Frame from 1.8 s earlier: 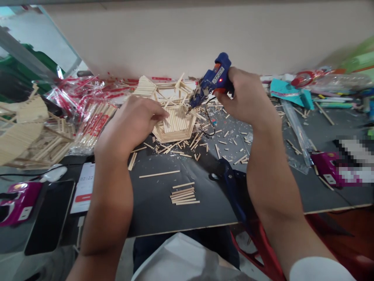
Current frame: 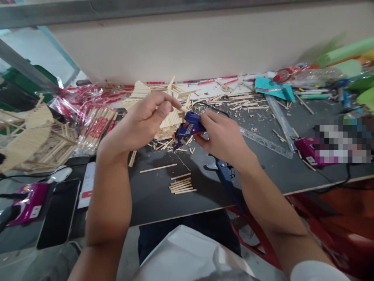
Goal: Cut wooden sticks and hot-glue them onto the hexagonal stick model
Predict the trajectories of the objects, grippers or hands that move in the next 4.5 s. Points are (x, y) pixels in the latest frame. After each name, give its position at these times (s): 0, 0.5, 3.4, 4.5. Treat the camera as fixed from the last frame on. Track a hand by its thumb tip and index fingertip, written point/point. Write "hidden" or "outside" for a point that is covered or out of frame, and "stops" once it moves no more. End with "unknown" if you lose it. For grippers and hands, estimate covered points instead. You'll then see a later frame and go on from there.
blue hot glue gun: (189, 127) (195, 140) (182, 137) (183, 141)
left hand: (174, 110)/(181, 110) (195, 137)/(192, 135) (180, 133)/(177, 130) (183, 135)/(178, 134)
right hand: (200, 133)/(195, 130) (204, 146)/(201, 136) unknown

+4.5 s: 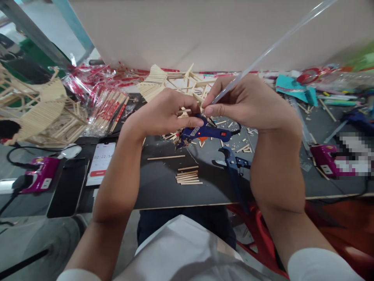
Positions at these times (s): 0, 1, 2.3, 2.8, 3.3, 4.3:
blue hot glue gun: (199, 130) (199, 128) (237, 62) (225, 75) (224, 76) (226, 72)
long translucent glue stick: (272, 48) (246, 40) outside (273, 11) (265, 22) (266, 23)
left hand: (200, 124)/(194, 122) (200, 119)/(194, 118) (168, 81)/(175, 80) (174, 84)/(173, 83) (174, 84)/(174, 75) (178, 80)/(176, 77)
right hand: (196, 116)/(208, 108) (199, 77)/(201, 102) (232, 84)/(239, 74) (227, 92)/(234, 84) (226, 94)/(230, 87) (223, 89)/(228, 84)

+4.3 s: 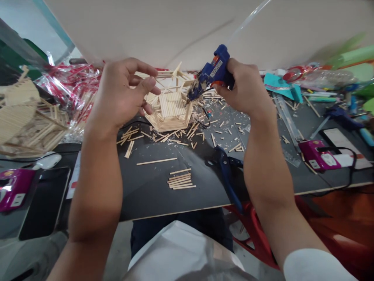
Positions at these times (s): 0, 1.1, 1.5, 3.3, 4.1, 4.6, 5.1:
blue hot glue gun: (213, 71) (212, 66) (212, 65) (226, 105) hidden hidden hidden
short wooden stick: (160, 84) (162, 84) (161, 83) hidden hidden (175, 86) (174, 87)
left hand: (162, 80)/(160, 76) (170, 92)/(168, 79) (164, 89)/(168, 78) (176, 101)/(176, 87) (181, 96)/(178, 84) (169, 93)/(167, 84) (170, 95)/(169, 87)
right hand: (211, 88)/(216, 83) (216, 82)/(214, 74) (216, 79)/(214, 73) (218, 113)/(237, 109) (176, 116)/(169, 99) (192, 110)/(186, 86) (185, 115)/(175, 89)

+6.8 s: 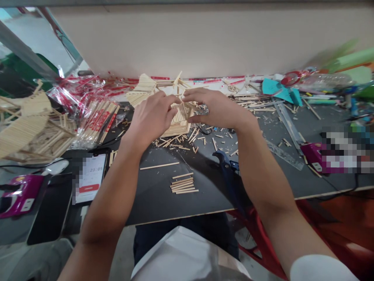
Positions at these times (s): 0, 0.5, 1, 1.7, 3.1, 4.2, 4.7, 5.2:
left hand: (175, 110)/(180, 104) (176, 113)/(183, 109) (183, 124)/(186, 121) (183, 125)/(183, 116) (128, 139)/(123, 145) (159, 141)/(155, 150) (154, 143)/(163, 142) (159, 141)/(162, 142)
right hand: (187, 122)/(177, 104) (186, 122)/(176, 107) (187, 122)/(177, 108) (187, 122)/(176, 102) (207, 101)/(212, 100) (229, 115)/(231, 114) (224, 122)/(231, 117) (224, 125)/(230, 125)

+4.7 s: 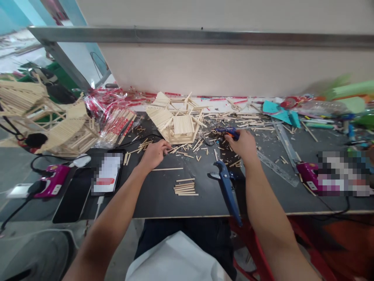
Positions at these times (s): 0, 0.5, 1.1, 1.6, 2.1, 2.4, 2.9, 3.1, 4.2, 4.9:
blue hot glue gun: (230, 133) (228, 133) (241, 122) (232, 93) (224, 100) (222, 102) (220, 104) (219, 104) (233, 130) (231, 139)
long translucent glue stick: hidden hidden hidden (269, 71) (256, 72) (249, 71) (245, 72) (246, 71) hidden hidden
long thin wooden stick: (167, 169) (167, 169) (167, 169) (167, 169) (167, 169) (167, 169) (167, 169) (167, 169) (167, 169) (186, 167)
left hand: (163, 149)/(171, 149) (168, 147)/(170, 148) (170, 150)/(170, 151) (166, 149)/(174, 149) (169, 149)/(174, 150) (171, 151)/(174, 151) (175, 152)/(172, 153) (172, 149)/(172, 150) (166, 153)/(165, 156) (178, 162)/(179, 166)
right hand: (226, 136)/(233, 133) (226, 139)/(232, 139) (231, 128)/(237, 129) (223, 107)/(228, 102) (222, 112)/(227, 108) (223, 114)/(227, 109) (223, 116)/(228, 112) (223, 117)/(227, 112) (233, 141)/(238, 138) (189, 171)/(189, 176)

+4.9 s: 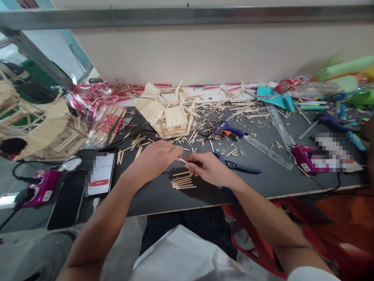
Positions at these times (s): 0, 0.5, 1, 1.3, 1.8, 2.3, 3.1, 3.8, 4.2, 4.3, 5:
long thin wooden stick: (182, 160) (193, 129) (188, 121) (187, 119) (188, 119) (188, 117) (187, 116) (186, 116) (186, 116) (186, 116) (183, 146)
left hand: (172, 156)/(174, 160) (159, 104)/(169, 106) (180, 109)/(183, 107) (180, 109)/(185, 109) (181, 109)/(184, 109) (181, 109)/(185, 110) (181, 109)/(185, 109) (181, 109)/(185, 110) (182, 109)/(185, 110) (181, 109)/(184, 109) (175, 148)/(178, 152)
right hand: (184, 164)/(185, 169) (190, 136)/(194, 142) (184, 130)/(190, 137) (185, 130)/(189, 136) (185, 129)/(187, 135) (188, 126)/(191, 134) (189, 126)/(191, 134) (187, 126)/(189, 133) (186, 125)/(186, 133) (187, 124)/(188, 132) (188, 152)/(194, 158)

